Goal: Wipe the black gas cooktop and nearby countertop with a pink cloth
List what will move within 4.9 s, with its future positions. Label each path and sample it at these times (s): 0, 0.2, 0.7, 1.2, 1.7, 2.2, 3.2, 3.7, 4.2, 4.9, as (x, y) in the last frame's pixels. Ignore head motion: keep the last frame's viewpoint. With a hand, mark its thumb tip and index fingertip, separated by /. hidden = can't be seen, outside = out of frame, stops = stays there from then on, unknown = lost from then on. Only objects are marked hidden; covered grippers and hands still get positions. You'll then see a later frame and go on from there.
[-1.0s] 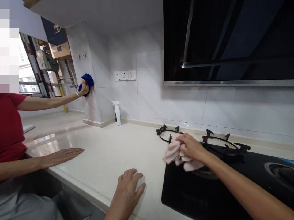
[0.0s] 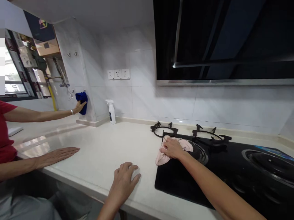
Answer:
pink cloth: (172, 150) (174, 156) (208, 175) (182, 134) (194, 145) (210, 161) (230, 207) outside (226, 158) outside
left hand: (136, 174)/(138, 169) (136, 173)/(137, 169) (136, 174)/(137, 169) (136, 174)/(137, 169) (136, 173)/(137, 168) (138, 174)/(138, 168) (137, 169)/(136, 165) (136, 169)/(135, 165) (135, 169)/(134, 165) (135, 165)/(134, 164)
right hand: (161, 149)/(165, 148) (166, 158)/(170, 157) (204, 168)/(208, 170) (178, 133)/(180, 130) unknown

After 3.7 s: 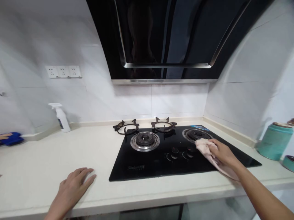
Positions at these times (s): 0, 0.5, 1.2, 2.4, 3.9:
pink cloth: (213, 155) (173, 141) (210, 159) (232, 161) (153, 179)
right hand: (210, 146)/(205, 142) (174, 145)/(172, 139) (213, 161)/(211, 158) (229, 166)/(234, 162) (185, 169)/(182, 163)

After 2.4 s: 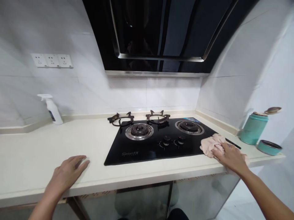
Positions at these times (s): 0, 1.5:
pink cloth: (216, 147) (145, 164)
right hand: (212, 151)/(217, 148) (174, 153)/(172, 149)

